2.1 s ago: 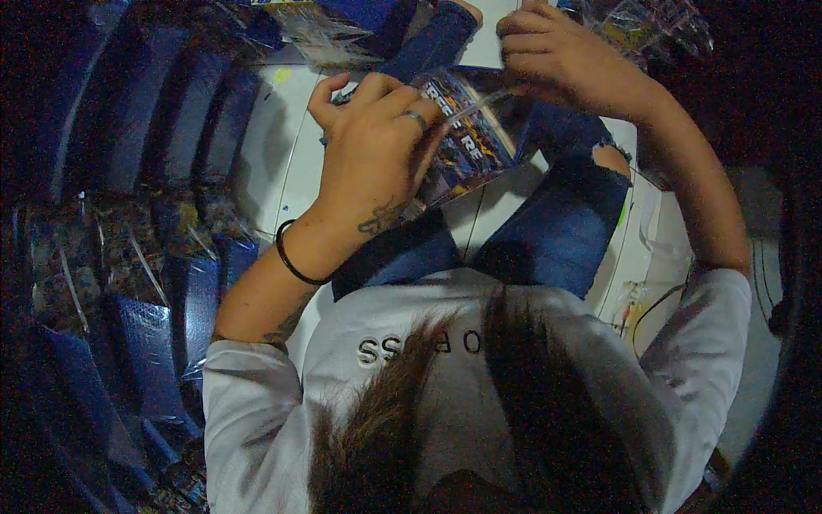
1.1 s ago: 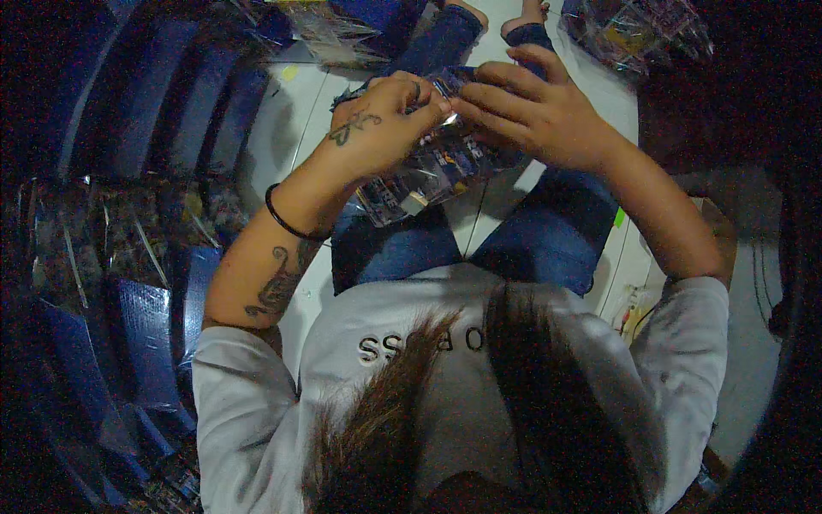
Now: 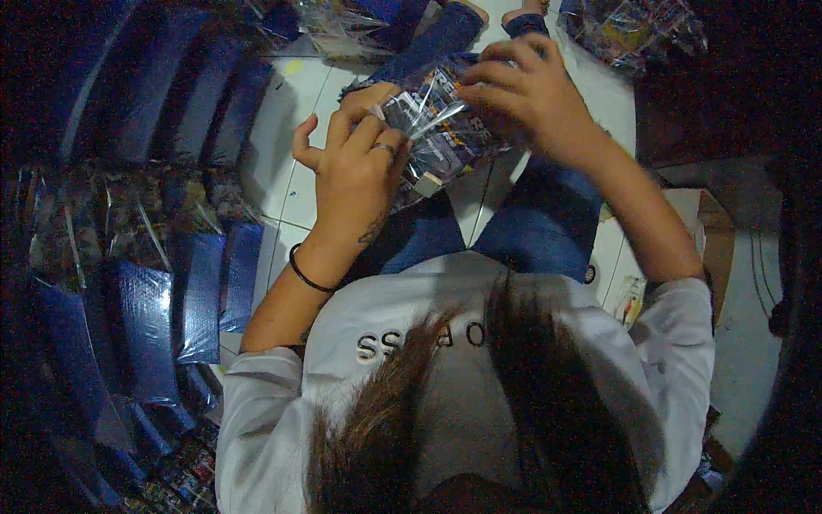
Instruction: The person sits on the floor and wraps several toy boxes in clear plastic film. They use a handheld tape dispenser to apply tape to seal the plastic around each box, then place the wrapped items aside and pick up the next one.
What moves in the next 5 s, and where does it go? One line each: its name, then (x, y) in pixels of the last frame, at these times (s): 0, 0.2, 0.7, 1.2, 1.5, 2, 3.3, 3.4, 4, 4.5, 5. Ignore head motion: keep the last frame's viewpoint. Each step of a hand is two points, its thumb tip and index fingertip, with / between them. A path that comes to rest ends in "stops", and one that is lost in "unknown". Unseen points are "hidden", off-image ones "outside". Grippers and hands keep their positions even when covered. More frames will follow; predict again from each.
blue Free Fire toy truck in clear plastic: (439, 128) (447, 125) (469, 119) (458, 123) (447, 127) (443, 134) (444, 124) (447, 122) (454, 114) (431, 16) outside
green and orange tape dispenser: hidden (609, 194) (609, 194) (599, 179) (657, 139) (410, 57) (593, 195) (620, 195) (596, 190) stops
left hand: (403, 152)/(400, 141) (399, 158)/(398, 141) (425, 132)/(417, 117) (447, 193)/(437, 130) (443, 200)/(443, 140) (445, 195)/(444, 144) (425, 210)/(455, 184) (425, 223)/(459, 199) (375, 191)/(352, 91) outside outside
right hand: (483, 119)/(456, 95) (440, 173)/(427, 142) (437, 179)/(431, 143) (593, 177)/(617, 176) (662, 147)/(668, 141) (395, 40)/(410, 23) (602, 212)/(609, 195) (621, 202)/(622, 194) (523, 96)/(478, 63) (539, 21)/(499, 16) outside

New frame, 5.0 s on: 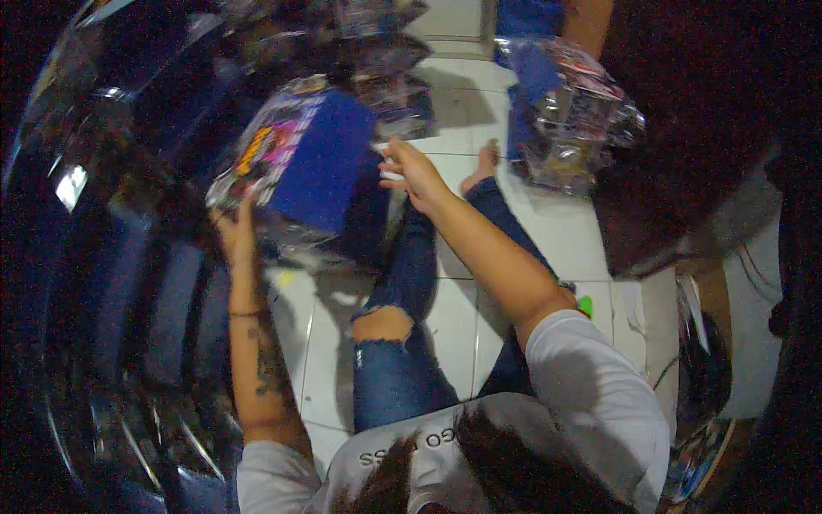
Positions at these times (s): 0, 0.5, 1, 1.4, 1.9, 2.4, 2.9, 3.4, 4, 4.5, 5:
Captain America stars-and-stripes toy truck in clear plastic: (572, 100) (567, 95) (635, 235) (525, 353) (482, 432) (476, 401) (481, 411) (503, 407) (541, 339) (451, 312) (421, 295)
left hand: (253, 188)/(222, 183) (380, 334)/(342, 321) (403, 234)/(417, 227) (352, 343)/(358, 307) (308, 457)/(274, 342) (254, 370)/(272, 343) (219, 369)/(228, 346) (202, 362)/(209, 348) (518, 326)/(480, 237) (332, 256)/(355, 268) (274, 284)/(295, 270)
right hand: (407, 136)/(405, 137) (638, 70)/(631, 77) (747, 160)/(721, 161) (738, 228)/(726, 225) (715, 339)/(687, 338) (608, 409)/(609, 278) (607, 400)/(621, 288) (752, 258)/(720, 243) (348, 330)/(393, 289) (532, 237)/(535, 218) (544, 265)/(512, 270)

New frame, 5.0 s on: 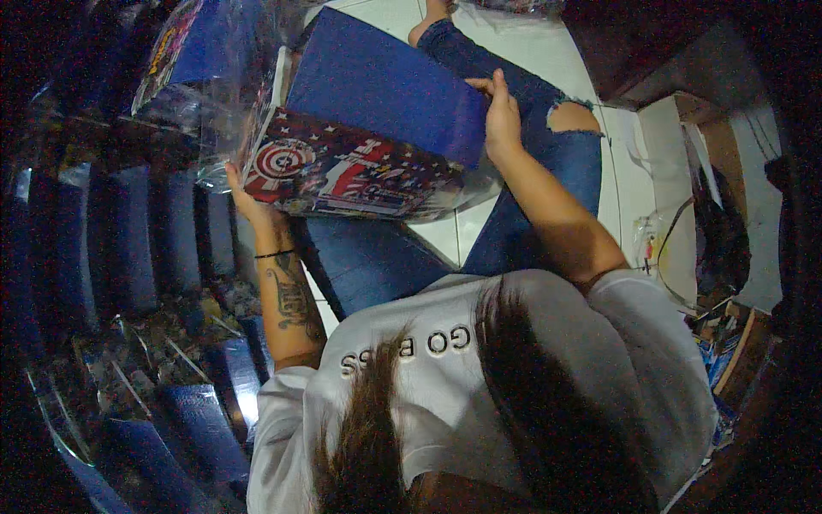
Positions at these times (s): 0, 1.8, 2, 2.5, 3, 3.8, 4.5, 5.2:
Captain America stars-and-stripes toy truck in clear plastic: (366, 128) (410, 149) (381, 194) (373, 182) (384, 188) (478, 25) (418, 110) (364, 102)
left hand: (222, 167)/(242, 149) (181, 181)/(191, 170) (152, 188)/(163, 183) (156, 187)/(171, 179) (149, 181)/(163, 169) (219, 167)/(210, 168) (312, 94)/(312, 89) (220, 129)/(243, 122)
right hand: (498, 73)/(466, 86) (705, 46)/(681, 48) (709, 99)/(671, 98) (540, 150)/(525, 16) (588, 127)/(544, 12) unknown

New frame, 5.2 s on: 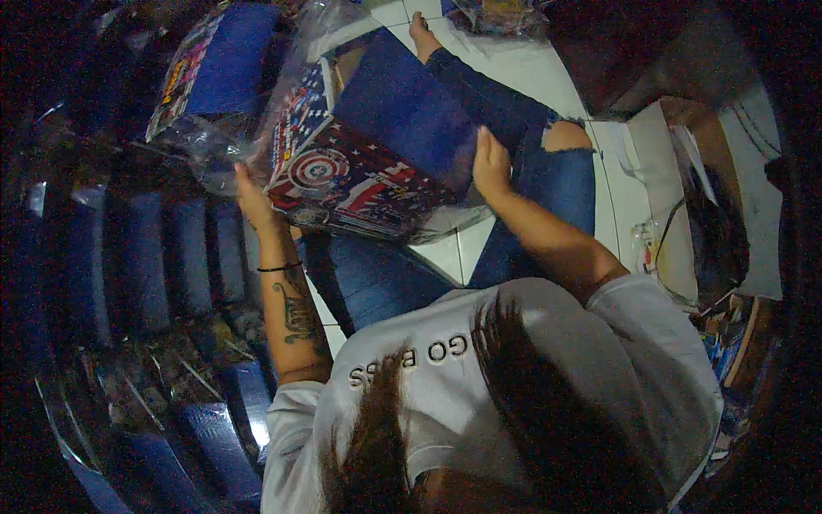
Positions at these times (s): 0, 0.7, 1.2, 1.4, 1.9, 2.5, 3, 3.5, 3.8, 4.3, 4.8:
green and orange tape dispenser: (564, 185) (564, 185) (564, 185) (564, 185) (564, 185) (564, 185) (564, 185) (571, 158) (624, 110) (384, 50) (553, 178)
Captain America stars-and-stripes toy truck in clear plastic: (372, 141) (423, 163) (418, 167) (415, 154) (404, 150) (402, 159) (388, 159) (412, 156) (408, 158) (404, 167) (390, 162)
left hand: (234, 166)/(255, 159) (322, 201)/(336, 163) (347, 204)/(319, 164) (373, 247)/(276, 271) (463, 179)/(374, 114) (471, 172)/(402, 115) (505, 202)/(443, 152) (466, 202)/(443, 177) (460, 210)/(450, 180) (462, 210)/(451, 178) (462, 208)/(449, 190)
right hand: (466, 116)/(464, 113) (536, 23)/(544, 5) (395, 58)/(388, 51) (393, 43)/(398, 31) (432, 66)/(411, 56) (429, 91)/(423, 80) (470, 136)/(430, 108) (560, 178)/(583, 179) (631, 112)/(625, 108) (356, 28)/(354, 11) (596, 219)/(576, 147)

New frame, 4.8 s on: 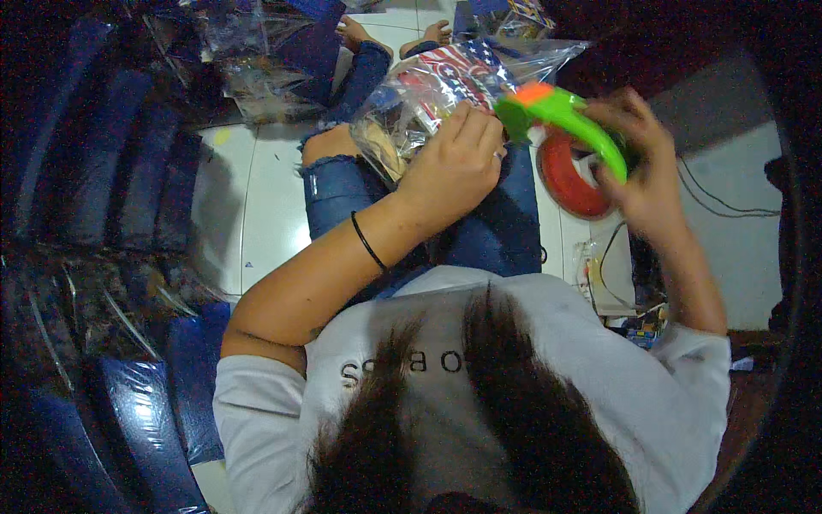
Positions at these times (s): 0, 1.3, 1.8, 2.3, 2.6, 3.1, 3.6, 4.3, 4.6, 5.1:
green and orange tape dispenser: (568, 148) (607, 214) (607, 214) (607, 214) (607, 214) (607, 214) (549, 204) (450, 77) (441, 72) (485, 125)
Captain America stars-and-stripes toy truck in clear plastic: (437, 105) (462, 104) (424, 80) (447, 144) (436, 150) (422, 156) (420, 151) (423, 150) (426, 148) (418, 156)
left hand: (492, 158)/(484, 142) (369, 80)/(373, 78) outside (284, 134)/(279, 165) (342, 116)/(318, 103) (432, 134)/(420, 133) (416, 137)/(410, 136) (433, 139)/(426, 141) (439, 140)/(433, 142) (439, 140)/(432, 139)
right hand: (601, 176)/(592, 125) (464, 204)/(500, 159) (495, 162)/(484, 152) (533, 95)/(544, 75) (453, 130)/(446, 119) (432, 129)/(427, 120) (534, 216)/(548, 220) (433, 57)/(437, 55) (431, 66)/(442, 58) (493, 119)/(491, 90)

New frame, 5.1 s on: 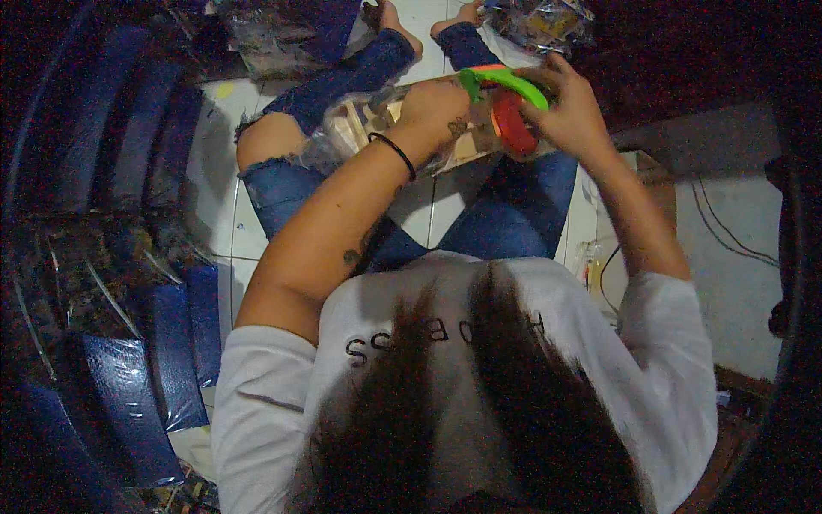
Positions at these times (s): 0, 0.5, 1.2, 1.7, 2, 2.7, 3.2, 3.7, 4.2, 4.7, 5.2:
green and orange tape dispenser: (511, 109) (505, 219) (587, 171) (587, 171) (587, 171) (587, 171) (587, 171) (551, 160) (530, 112) (618, 154) hidden
Captain America stars-and-stripes toy truck in clear plastic: (430, 128) (433, 120) (427, 123) (490, 120) (483, 141) (499, 149) (504, 142) (500, 141) (507, 163) (500, 140) (495, 135)
left hand: (456, 115)/(447, 112) (440, 100)/(432, 97) (435, 78)/(409, 87) (450, 97)/(427, 92) (453, 117)/(412, 97) (471, 253)/(521, 160) (472, 251)/(546, 154) (484, 221)/(522, 140) (477, 247)/(518, 149) (466, 247)/(522, 144) (465, 238)/(507, 142)
right hand: (518, 102)/(519, 71) (489, 209)/(487, 177) (516, 170)/(556, 152) (519, 60)/(483, 62) (538, 42)/(530, 26) (505, 22)/(493, 25) (510, 207)/(497, 176) (554, 155)/(566, 147) (513, 114)/(486, 80) (635, 187)/(618, 143) (588, 172)/(564, 144)

